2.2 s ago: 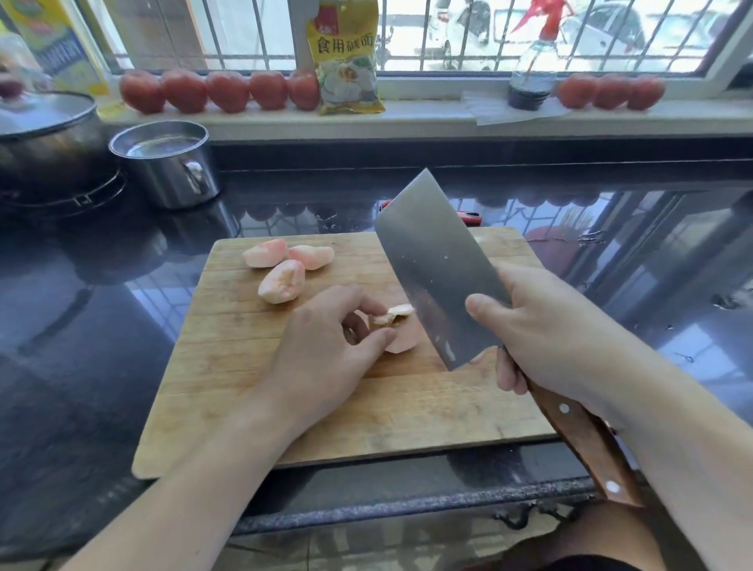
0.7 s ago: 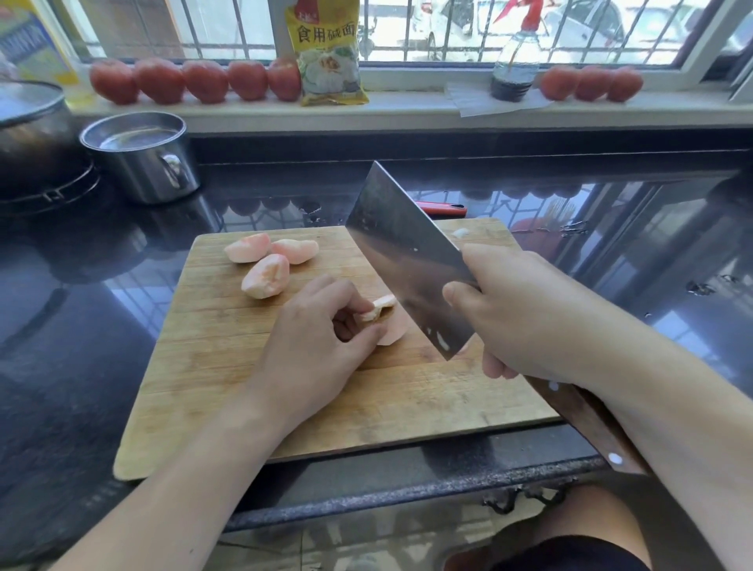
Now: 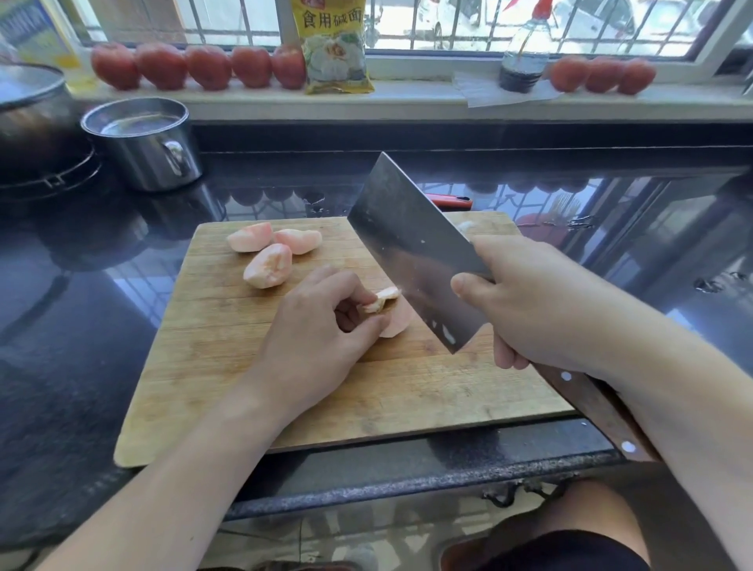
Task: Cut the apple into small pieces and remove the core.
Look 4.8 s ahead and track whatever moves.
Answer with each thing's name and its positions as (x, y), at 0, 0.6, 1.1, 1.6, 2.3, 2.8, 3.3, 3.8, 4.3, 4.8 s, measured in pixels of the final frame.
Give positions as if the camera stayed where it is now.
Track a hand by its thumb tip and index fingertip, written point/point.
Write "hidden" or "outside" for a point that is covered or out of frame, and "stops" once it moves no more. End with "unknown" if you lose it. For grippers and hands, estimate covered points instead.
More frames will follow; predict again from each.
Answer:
cleaver with wooden handle: (447, 280) (443, 277) (438, 282) (458, 296) (448, 298) (436, 283) (426, 278) (423, 270) (416, 265) (424, 263)
right hand: (464, 267)/(463, 280) (457, 266)/(468, 285) (456, 269)/(458, 286) (467, 282)/(449, 288) (454, 289)/(439, 297) (445, 276)/(429, 275) (434, 275)/(420, 276) (430, 269)/(425, 281) (428, 269)/(420, 272) (435, 271)/(422, 269)

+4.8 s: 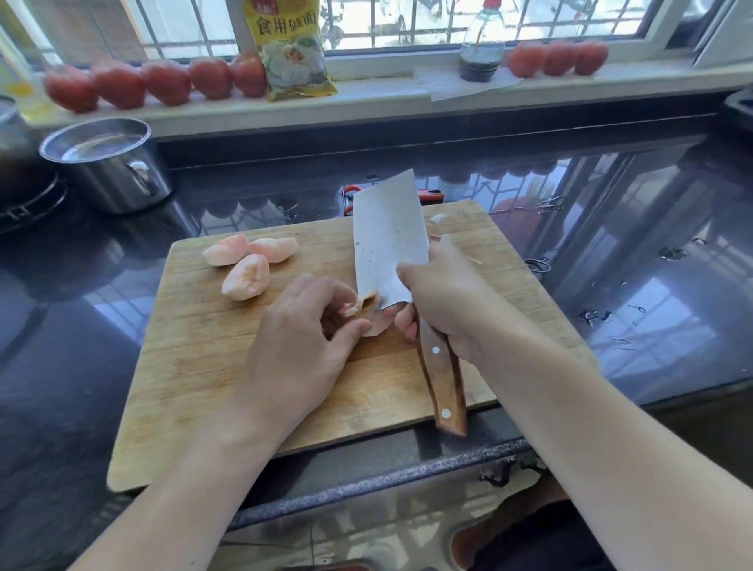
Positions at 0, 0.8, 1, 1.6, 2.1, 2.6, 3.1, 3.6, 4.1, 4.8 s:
cleaver with wooden handle: (398, 259) (393, 252) (382, 242) (401, 255) (482, 228) (318, 259) (412, 228) (529, 226) (538, 195) (479, 193)
large peeled apple quarter: (379, 320) (373, 331) (370, 333) (366, 322) (471, 265) (263, 321) (249, 299) stops
apple core piece: (360, 303) (357, 305) (359, 305) (316, 268) (394, 195) (196, 237) (257, 257) hidden hidden hidden
left hand: (368, 324)/(356, 304) (360, 313)/(353, 296) (360, 312)/(359, 299) (298, 271)/(317, 295) (389, 193)/(397, 206) (183, 249)/(204, 245) (253, 262)/(269, 256) (382, 297)/(389, 276) (328, 298)/(339, 287) (317, 281)/(335, 258)
right hand: (409, 266)/(397, 265) (401, 270)/(399, 280) (389, 266)/(399, 277) (410, 261)/(405, 257) (489, 228)/(475, 229) (331, 264)/(320, 263) (422, 230)/(404, 234) (539, 228)/(523, 227) (564, 203)/(563, 212) (525, 193)/(536, 200)

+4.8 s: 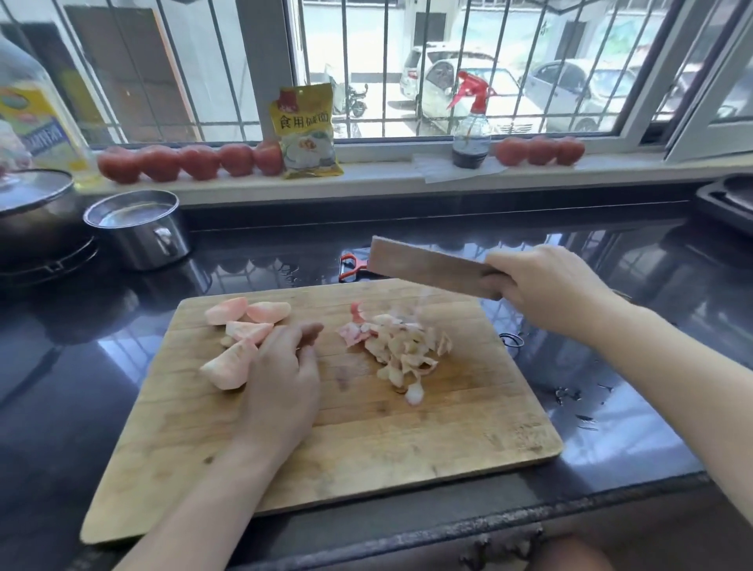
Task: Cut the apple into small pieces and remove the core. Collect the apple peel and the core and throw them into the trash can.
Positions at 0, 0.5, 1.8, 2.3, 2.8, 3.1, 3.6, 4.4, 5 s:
cleaver with wooden handle: (453, 273) (411, 310) (445, 343) (451, 353) (445, 378) (449, 362) (461, 391) (464, 389) (467, 389)
pile of apple peels: (400, 345) (401, 354) (370, 338) (397, 337) (422, 336) (434, 346) (456, 364) (455, 358) (466, 358)
left hand: (302, 345)/(320, 325) (289, 341)/(315, 327) (424, 320)/(420, 316) (432, 327)/(421, 321) (421, 328)/(402, 323) (425, 332)/(410, 323) (475, 271)/(469, 266) (377, 346)/(381, 350) (351, 363)/(367, 376)
right hand: (494, 275)/(502, 283) (447, 291)/(450, 292) (459, 392)/(434, 389) (463, 397)/(428, 380) (467, 397)/(430, 377) (461, 397)/(428, 376) (484, 395)/(451, 373) (497, 390)/(471, 360) (497, 389)/(474, 359)

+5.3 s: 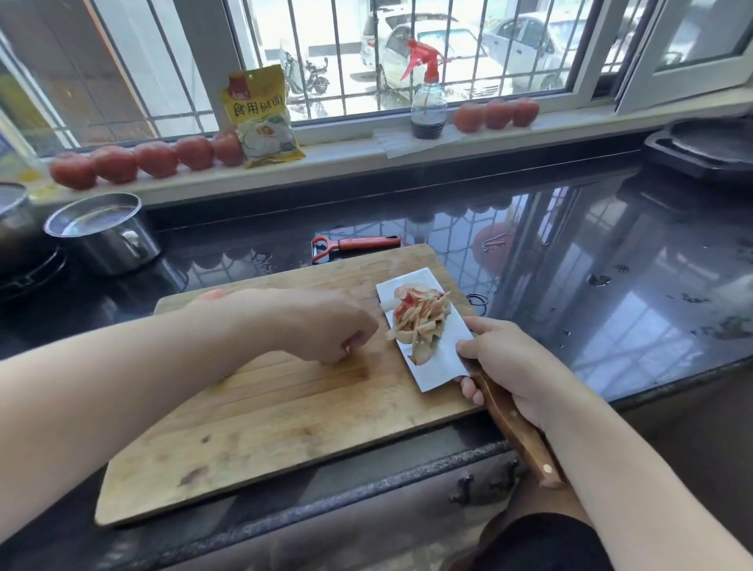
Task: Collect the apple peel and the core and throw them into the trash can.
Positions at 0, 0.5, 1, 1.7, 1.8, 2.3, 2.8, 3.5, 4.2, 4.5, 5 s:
cleaver with wooden handle: (435, 350) (435, 349) (436, 347) (436, 346) (436, 347) (436, 346) (442, 353) (353, 324) outside hidden hidden
pile of apple peels: (419, 319) (420, 320) (423, 315) (421, 312) (419, 313) (416, 316) (422, 326) (309, 296) hidden hidden hidden
left hand: (338, 340)/(347, 346) (346, 318)/(354, 317) (394, 265)/(424, 261) (352, 321)/(361, 315) (356, 342)/(372, 322) (349, 324)/(351, 328) (392, 302)/(427, 295) (215, 295)/(229, 288) unknown
right hand: (462, 344)/(441, 323) (463, 347)/(441, 331) (462, 348)/(442, 327) (463, 344)/(440, 327) (463, 344)/(440, 328) (464, 344)/(442, 327) (464, 344)/(442, 325) (378, 324)/(354, 313) outside unknown

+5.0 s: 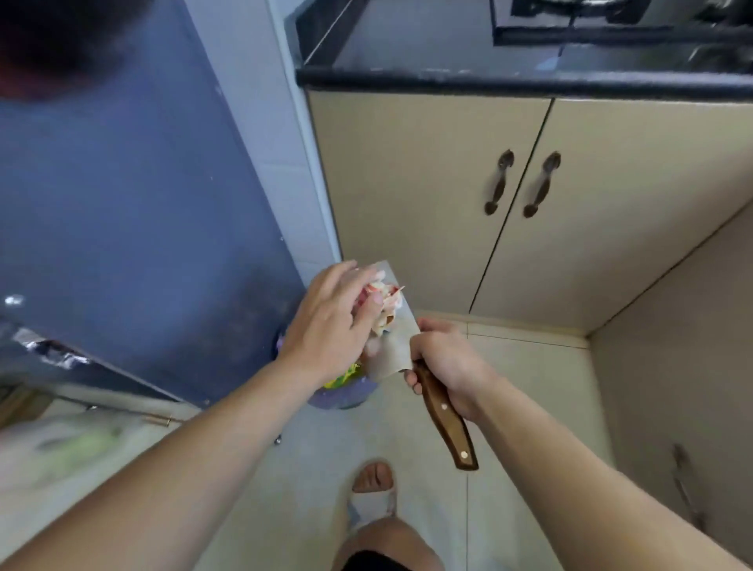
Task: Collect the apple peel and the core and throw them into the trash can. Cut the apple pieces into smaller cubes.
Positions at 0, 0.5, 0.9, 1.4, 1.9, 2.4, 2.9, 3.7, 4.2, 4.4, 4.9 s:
cleaver with wooden handle: (397, 337) (355, 338) (339, 339) (357, 341) (368, 327) (368, 326) (397, 328) hidden hidden hidden hidden
pile of apple peels: (382, 304) (329, 298) (312, 302) (308, 309) (303, 316) (303, 316) (303, 316) hidden hidden hidden hidden
left hand: (374, 292)/(374, 274) (351, 304)/(345, 289) (335, 313)/(333, 313) (330, 315)/(330, 305) (317, 330)/(322, 301) (327, 335)/(323, 331) (324, 357)/(315, 330) unknown
right hand: (416, 359)/(394, 345) (363, 347)/(353, 343) (341, 332)/(337, 338) (376, 345)/(364, 340) (388, 334)/(378, 331) (388, 332)/(379, 328) (425, 336)/(407, 332) unknown

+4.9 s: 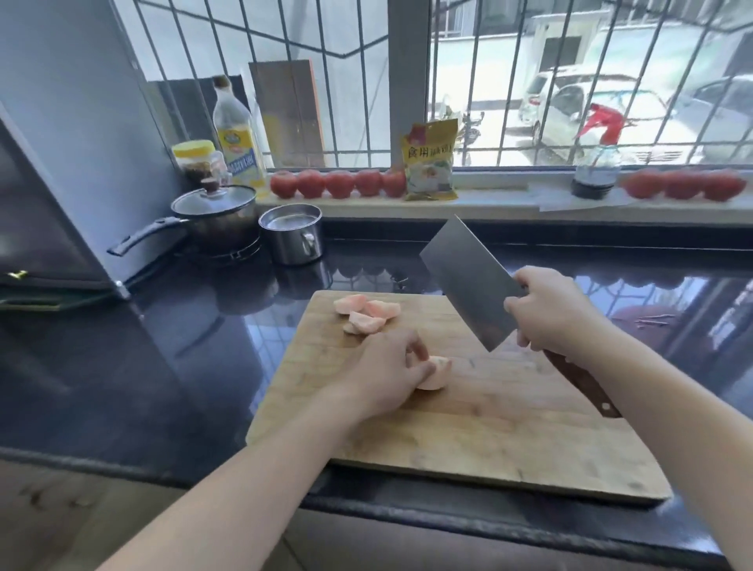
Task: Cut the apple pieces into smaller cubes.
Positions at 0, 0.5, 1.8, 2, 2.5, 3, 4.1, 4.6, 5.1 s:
cleaver with wooden handle: (485, 294) (484, 302) (508, 295) (513, 298) (517, 305) (537, 298) (512, 321) (501, 326) (502, 337)
large peeled apple quarter: (432, 373) (431, 375) (431, 375) (431, 375) (441, 372) (456, 372) (452, 376) (465, 377) (473, 376)
peeled apple wedge: (366, 323) (366, 323) (383, 318) (399, 324) (387, 326) stops
left hand: (434, 362)/(426, 362) (306, 302)/(293, 332) (386, 316)/(377, 322) (409, 312)/(393, 318) (439, 366)/(428, 357) (444, 381)/(444, 371) (439, 367)/(428, 395) (465, 351)/(455, 360) (468, 375)/(470, 372)
right hand: (518, 304)/(503, 297) (519, 311)/(505, 310) (541, 306)/(531, 304) (545, 308)/(535, 305) (548, 319)/(534, 316) (567, 309)/(555, 307) (547, 332)/(527, 325) (536, 333)/(522, 340) (539, 344)/(539, 359)

